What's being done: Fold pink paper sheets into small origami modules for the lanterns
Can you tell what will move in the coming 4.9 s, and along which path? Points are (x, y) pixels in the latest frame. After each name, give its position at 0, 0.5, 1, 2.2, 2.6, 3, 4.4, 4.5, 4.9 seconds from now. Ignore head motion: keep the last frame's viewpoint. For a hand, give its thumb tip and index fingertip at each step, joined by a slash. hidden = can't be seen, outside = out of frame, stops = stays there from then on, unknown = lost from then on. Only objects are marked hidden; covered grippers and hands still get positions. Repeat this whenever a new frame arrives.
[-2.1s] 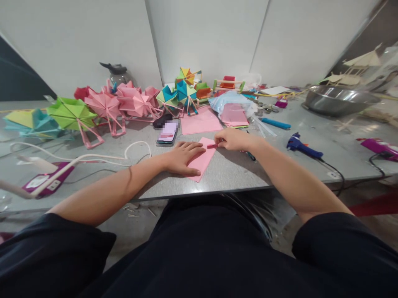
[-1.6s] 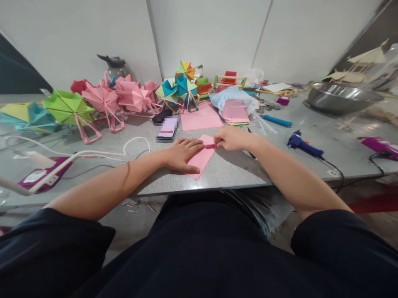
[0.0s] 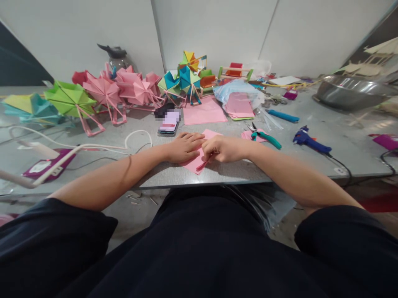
large pink paper sheet: (198, 157) (198, 159) (198, 160) (202, 154) (203, 152) (203, 148) stops
small pink craft knife: (202, 166) (194, 167) (202, 173) (209, 148) (216, 137) hidden (211, 134) (211, 135) (209, 148)
left hand: (200, 153)/(207, 143) (201, 155)/(208, 144) (203, 154)/(208, 142) (200, 164)/(208, 142) (201, 164)/(207, 140) (200, 152)/(202, 128) (202, 154)/(206, 138) stops
right hand: (211, 158)/(208, 166) (203, 157)/(199, 164) (203, 166)/(201, 174) (209, 152)/(217, 152) (218, 140)/(223, 142) (219, 127)/(218, 123) (214, 133)/(213, 135) (213, 136)/(213, 138) (211, 149)/(213, 151)

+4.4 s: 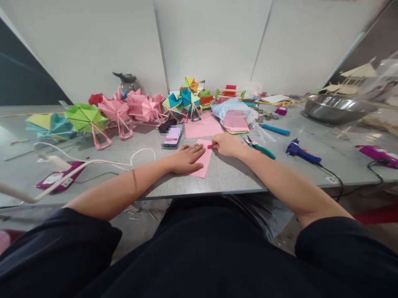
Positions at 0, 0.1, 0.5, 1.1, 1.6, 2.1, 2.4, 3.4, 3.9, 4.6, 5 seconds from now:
large pink paper sheet: (202, 160) (202, 160) (202, 161) (203, 155) (203, 156) (200, 159) (199, 159) (205, 148) (203, 153) (200, 185) (193, 198)
small pink craft knife: (211, 147) (211, 147) (209, 160) (205, 180) (203, 179) (218, 146) hidden hidden hidden hidden hidden
left hand: (203, 166)/(207, 151) (203, 166)/(207, 150) (203, 166)/(207, 151) (203, 166)/(204, 150) (202, 167)/(206, 151) (196, 152)/(201, 143) (190, 157)/(201, 140) (188, 150)/(182, 155) unknown
right hand: (214, 146)/(213, 148) (213, 148)/(213, 150) (211, 160)/(213, 162) (213, 177)/(208, 184) (209, 176)/(207, 182) (217, 149)/(213, 144) (210, 147)/(205, 141) (213, 127)/(219, 126) (216, 147)/(212, 130) (211, 159)/(210, 154) (213, 154)/(213, 154)

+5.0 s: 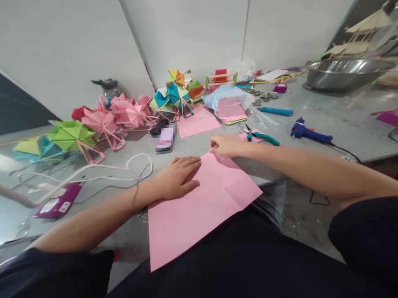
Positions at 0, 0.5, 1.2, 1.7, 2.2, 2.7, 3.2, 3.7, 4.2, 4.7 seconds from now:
large pink paper sheet: (196, 201) (195, 196) (195, 191) (197, 195) (196, 190) (197, 181) (195, 186) (196, 176) (194, 172) (189, 170)
left hand: (198, 182)/(202, 165) (198, 182)/(200, 160) (195, 172)/(197, 158) (199, 184)/(206, 165) (199, 183)/(206, 165) (182, 144)/(179, 137) (171, 133)/(165, 130) (200, 162)/(201, 155) (202, 170)/(203, 156) (195, 177)/(202, 156)
right hand: (210, 151)/(211, 151) (213, 151)/(211, 151) (212, 146)/(209, 141) (214, 147)/(210, 143) (216, 149)/(210, 147) (216, 150)/(211, 136) (215, 153)/(209, 143) (217, 146)/(212, 141) (216, 143)/(214, 148) (217, 147)/(213, 151)

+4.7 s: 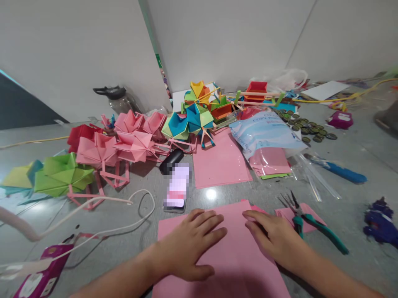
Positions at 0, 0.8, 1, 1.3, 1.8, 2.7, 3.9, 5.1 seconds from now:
large pink paper sheet: (208, 257) (206, 274) (206, 275) (205, 273) (199, 268) (196, 273) (196, 270) (190, 267)
left hand: (218, 280)/(227, 232) (195, 243)/(190, 217) (190, 240)/(181, 211) (192, 240)/(186, 212) (199, 256)/(201, 237) (220, 264)/(223, 221) (226, 282)/(226, 245) (227, 295)/(235, 268)
right hand: (249, 221)/(240, 217) (248, 227)/(243, 228) (248, 228)/(242, 228) (247, 228)/(241, 227) (243, 226)/(238, 224) (244, 222)/(237, 218) (249, 230)/(243, 226) (258, 251)/(255, 248)

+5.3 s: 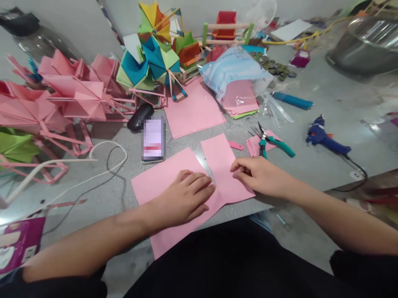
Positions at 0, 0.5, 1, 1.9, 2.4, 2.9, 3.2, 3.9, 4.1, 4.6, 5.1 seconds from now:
large pink paper sheet: (174, 199) (174, 200) (174, 197) (179, 182) (180, 195) (183, 210) (196, 205) (226, 136) (208, 128) (207, 130) (207, 140)
narrow pink paper strip: (226, 169) (222, 167) (222, 165) (263, 108) (250, 98) (249, 102) stops
left hand: (209, 206)/(215, 190) (206, 201)/(219, 194) (206, 202)/(223, 200) (205, 195)/(212, 188) (189, 236)/(186, 204) (150, 240)/(159, 235) (167, 230)/(168, 228) (185, 145)/(184, 153) (183, 142)/(183, 151) (184, 150)/(182, 152) (181, 152)/(180, 157)
right hand: (234, 173)/(231, 174) (238, 181)/(232, 174) (242, 181)/(235, 173) (274, 112)/(263, 107) (261, 109)/(256, 96) (236, 208)/(218, 197) (232, 191)/(218, 187) (251, 147)/(236, 134) (237, 133)/(232, 138) (237, 142)/(230, 146) (232, 142)/(231, 147)

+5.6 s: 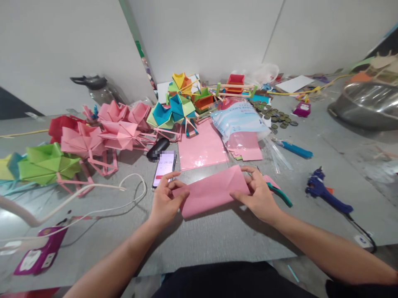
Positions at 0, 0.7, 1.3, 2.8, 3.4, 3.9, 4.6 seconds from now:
large pink paper sheet: (213, 192) (210, 211) (203, 236) (203, 232) (203, 232) (202, 228) (200, 222)
left hand: (188, 190)/(180, 176) (197, 214)/(200, 208) (212, 208)/(205, 217) (212, 215)/(210, 217) (211, 216)/(211, 216) (211, 205)/(207, 211) (205, 195)/(205, 198)
right hand: (231, 189)/(234, 177) (226, 190)/(228, 193) (214, 194)/(218, 199) (215, 193)/(217, 197) (215, 194)/(216, 196) (216, 191)/(221, 196) (221, 184)/(229, 193)

